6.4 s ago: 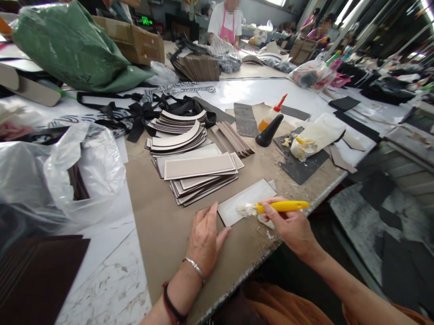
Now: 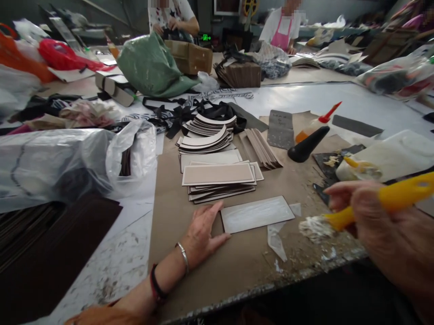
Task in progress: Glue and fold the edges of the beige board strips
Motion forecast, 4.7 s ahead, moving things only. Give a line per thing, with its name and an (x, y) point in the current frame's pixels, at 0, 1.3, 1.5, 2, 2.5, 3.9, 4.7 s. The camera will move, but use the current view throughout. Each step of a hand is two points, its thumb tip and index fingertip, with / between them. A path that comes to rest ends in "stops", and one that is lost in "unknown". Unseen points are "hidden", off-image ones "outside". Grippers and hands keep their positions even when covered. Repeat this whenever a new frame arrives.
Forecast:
yellow-handled glue brush: (370, 206) (364, 216) (350, 182) (286, 166) (297, 161) hidden (313, 241)
beige board strip: hidden hidden hidden (267, 146) (283, 145) (288, 258) (273, 229)
right hand: (362, 197)/(335, 200) (349, 204)/(348, 211) (337, 172)/(327, 183) (284, 164)/(277, 162) (296, 155)/(297, 161) unknown

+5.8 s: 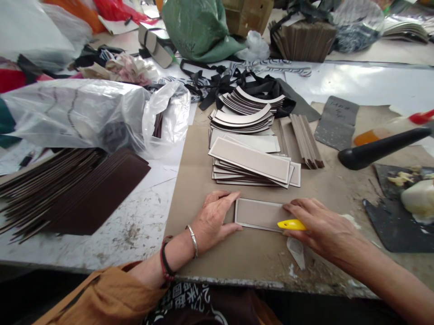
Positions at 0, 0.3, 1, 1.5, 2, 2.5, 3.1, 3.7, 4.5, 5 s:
yellow-handled glue brush: (297, 226) (292, 225) (286, 225) (284, 226) (284, 224) (284, 225) (309, 224) (307, 227) (302, 264) (303, 262)
left hand: (241, 228)/(240, 194) (240, 227)/(239, 198) (238, 227)/(241, 201) (237, 226)/(245, 212) (237, 227)/(242, 199) (236, 226)/(247, 210) (236, 226)/(247, 214) (249, 233)/(251, 220) (252, 226)/(262, 218) (254, 207)/(256, 197)
right hand: (290, 225)/(285, 212) (288, 226)/(285, 214) (290, 224)/(285, 215) (290, 222)/(286, 218) (286, 225)/(285, 216) (286, 224)/(286, 217) (303, 226)/(295, 212) (305, 226)/(296, 209) (315, 248)/(295, 227) (319, 251)/(293, 228)

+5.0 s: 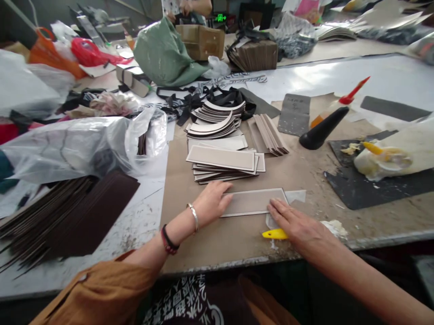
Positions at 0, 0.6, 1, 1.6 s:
yellow-handled glue brush: (279, 235) (338, 208) (309, 219) (282, 195)
white rectangular panel with dark edges: (253, 202) (254, 213) (255, 228) (240, 231)
beige board strip: (253, 202) (257, 215) (258, 233) (237, 235)
left hand: (230, 197)/(233, 189) (257, 214)/(242, 215) (268, 227)/(261, 224) (248, 216)/(245, 221)
right hand: (289, 221)/(269, 208) (314, 201)/(303, 189) (276, 201)/(284, 217) (259, 184)/(261, 196)

